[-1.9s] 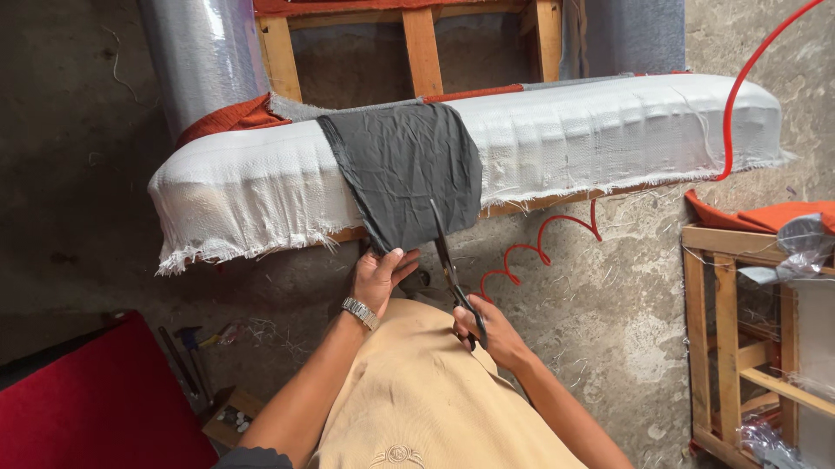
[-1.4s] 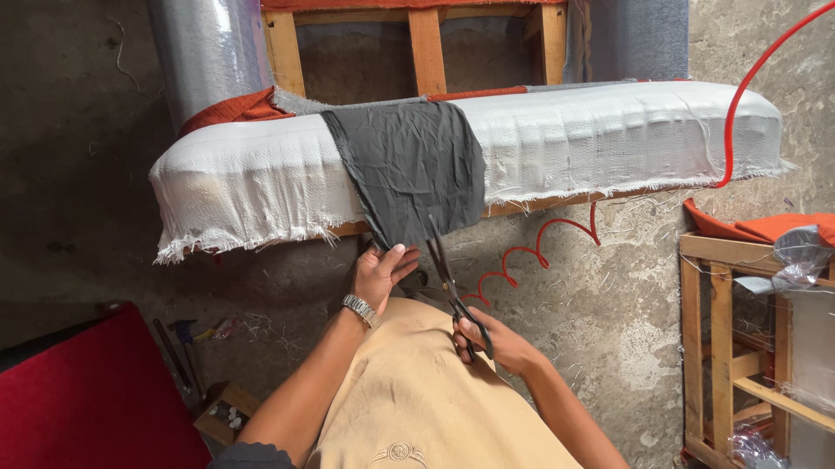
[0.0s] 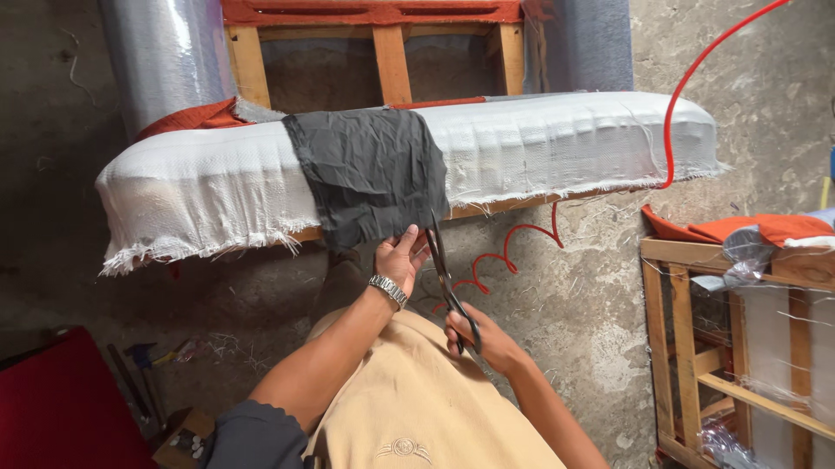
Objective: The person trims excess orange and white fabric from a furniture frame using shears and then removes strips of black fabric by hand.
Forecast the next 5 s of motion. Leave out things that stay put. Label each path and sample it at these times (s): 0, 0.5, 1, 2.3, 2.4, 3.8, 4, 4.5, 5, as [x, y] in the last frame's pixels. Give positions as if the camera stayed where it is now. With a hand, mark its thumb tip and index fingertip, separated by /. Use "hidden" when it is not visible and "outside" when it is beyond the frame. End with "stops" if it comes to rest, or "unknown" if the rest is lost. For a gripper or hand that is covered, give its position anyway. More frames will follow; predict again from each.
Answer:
black tailor's shears: [446, 287] [446, 264] [539, 208] outside stops
black fabric piece: [369, 175] [375, 172] [378, 162] [334, 55] [322, 75] outside outside outside outside
left hand: [413, 227]/[415, 231] [422, 226]/[426, 229] [386, 257]/[388, 230] [240, 21]/[236, 23] [195, 51]/[193, 49] outside outside outside outside
right hand: [451, 312]/[452, 325] [442, 286]/[450, 299] [514, 234]/[529, 244] outside/[435, 7] [463, 3]/[454, 13] outside outside outside outside

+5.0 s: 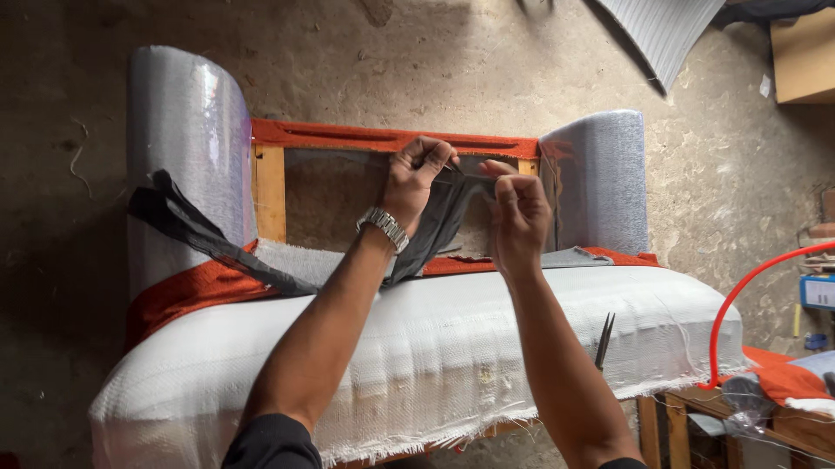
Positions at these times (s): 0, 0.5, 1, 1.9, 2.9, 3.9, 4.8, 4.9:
black tailor's shears: [604, 345] [604, 345] [604, 345] [604, 345] [604, 345] [604, 345] [650, 331] [643, 331]
black fabric piece: [431, 232] [407, 254] [335, 286] [302, 257] [363, 214] [349, 269] [381, 227] [381, 227]
left hand: [448, 148]/[451, 154] [394, 204]/[392, 204] [240, 273]/[229, 270] [291, 213]/[298, 219] [356, 181]/[362, 149] [142, 284]/[138, 293] [368, 256]/[356, 226] [426, 264]/[418, 231]
right hand: [498, 184]/[494, 184] [485, 184]/[479, 187] [538, 261]/[551, 263] [394, 289]/[390, 268] [414, 144]/[409, 142] [492, 239]/[497, 238] [564, 348]/[578, 331] [565, 349]/[582, 332]

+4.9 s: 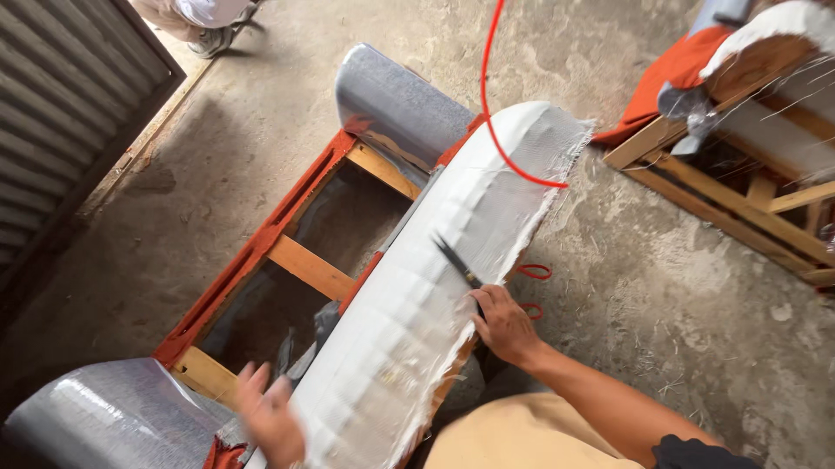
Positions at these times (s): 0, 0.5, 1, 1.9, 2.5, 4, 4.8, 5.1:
black tailor's shears: [470, 279] [512, 193] [640, 45] [557, 61] [523, 119] [616, 124] [602, 174] [635, 191]
black fabric piece: hidden hidden [406, 215] [404, 204] [387, 243] [457, 201] [477, 217] [471, 234]
red coiled air hose: [485, 104] [485, 104] [601, 18] [532, 86] [481, 104] [566, 78] [530, 127] [530, 127]
left hand: [282, 381]/[254, 365] [389, 239]/[382, 255] [375, 208]/[374, 214] [391, 222]/[374, 209] [382, 206]/[374, 217] [447, 219]/[444, 206] [498, 275]/[501, 269] [474, 323]/[454, 318]
right hand: [475, 319]/[475, 292] [499, 236]/[499, 224] [624, 96]/[609, 82] [544, 124]/[536, 120] [516, 166]/[515, 167] [554, 133]/[544, 107] [526, 184]/[516, 184] [550, 206]/[535, 203]

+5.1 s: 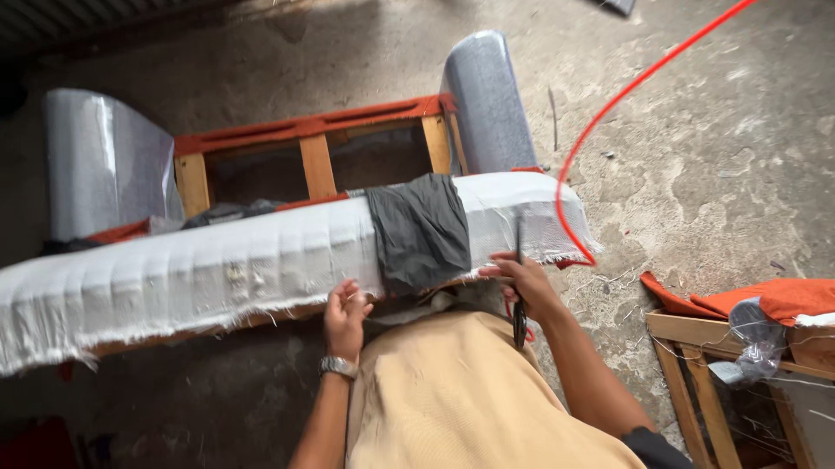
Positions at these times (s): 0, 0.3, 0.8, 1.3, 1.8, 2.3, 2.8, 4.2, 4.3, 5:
black tailor's shears: [519, 276] [488, 273] [510, 278] [524, 296] [472, 328] [461, 355] [464, 370] [428, 337] [429, 336] [476, 358]
black fabric piece: [420, 232] [423, 238] [430, 243] [437, 238] [439, 229] [439, 229] [432, 232] [436, 233] [437, 233] [426, 230]
left hand: [357, 292]/[352, 278] [397, 273]/[398, 277] [375, 288]/[374, 300] [399, 313]/[398, 316] [481, 297]/[491, 319] [466, 311]/[477, 320] [434, 295]/[433, 296] [415, 294]/[420, 298] [416, 294]/[422, 298] [456, 288]/[458, 286]
right hand: [503, 266]/[498, 255] [469, 247]/[474, 259] [479, 274]/[494, 274] [503, 298]/[506, 295] [485, 374]/[498, 355] [458, 402]/[458, 388] [470, 394]/[474, 407] [426, 359]/[436, 371] [427, 361]/[440, 375] [482, 383]/[485, 400]

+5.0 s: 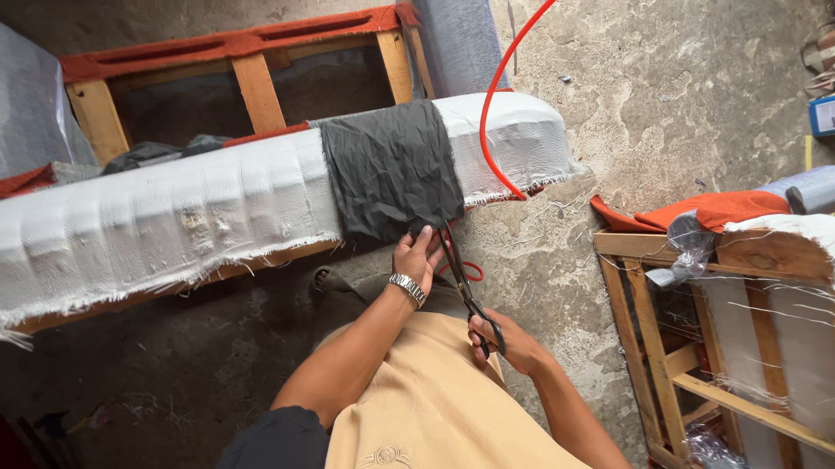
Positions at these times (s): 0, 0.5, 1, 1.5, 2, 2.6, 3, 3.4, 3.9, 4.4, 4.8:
black tailor's shears: [466, 292] [460, 269] [567, 227] [542, 146] [566, 132] stops
black fabric piece: [391, 169] [388, 173] [391, 164] [402, 169] [421, 145] [354, 75] [396, 95] [418, 55] [419, 4] outside [405, 1]
left hand: [428, 228]/[430, 226] [431, 233]/[433, 232] [403, 255]/[398, 241] [393, 232]/[407, 210] [426, 214]/[429, 197] [250, 43]/[265, 47] [260, 111]/[262, 118] outside outside outside outside
right hand: [473, 315]/[475, 331] [456, 291]/[463, 303] [555, 260]/[546, 268] [543, 180]/[551, 160] [453, 204]/[449, 192] outside [523, 48]/[538, 43] outside outside outside outside

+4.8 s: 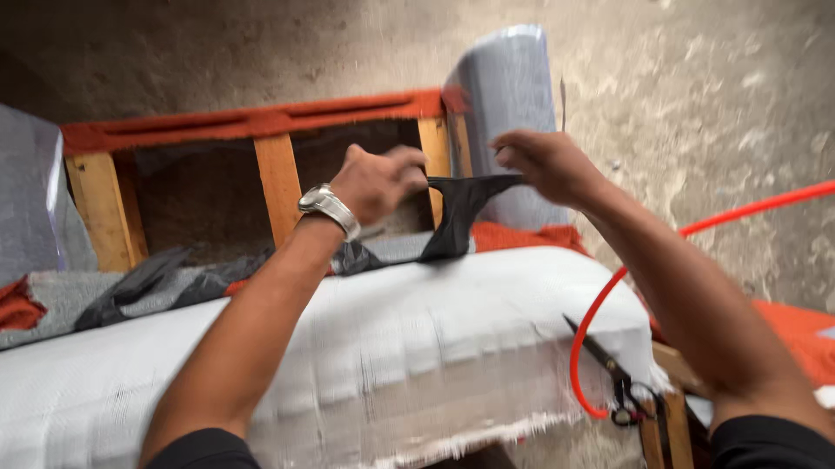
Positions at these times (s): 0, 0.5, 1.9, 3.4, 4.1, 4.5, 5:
black fabric piece: [459, 211] [421, 248] [377, 195] [391, 192] [383, 183] [396, 184] [393, 218]
left hand: [415, 161]/[410, 165] [266, 259]/[261, 266] [378, 131]/[382, 119] [384, 101]/[379, 102] [372, 84]/[369, 98] [386, 113]/[395, 106] [323, 142]/[337, 170]
right hand: [508, 139]/[509, 146] [616, 222]/[623, 227] [418, 102]/[397, 63] [392, 104]/[396, 108] [370, 224]/[397, 105] [415, 112]/[400, 113] [477, 105]/[475, 134]

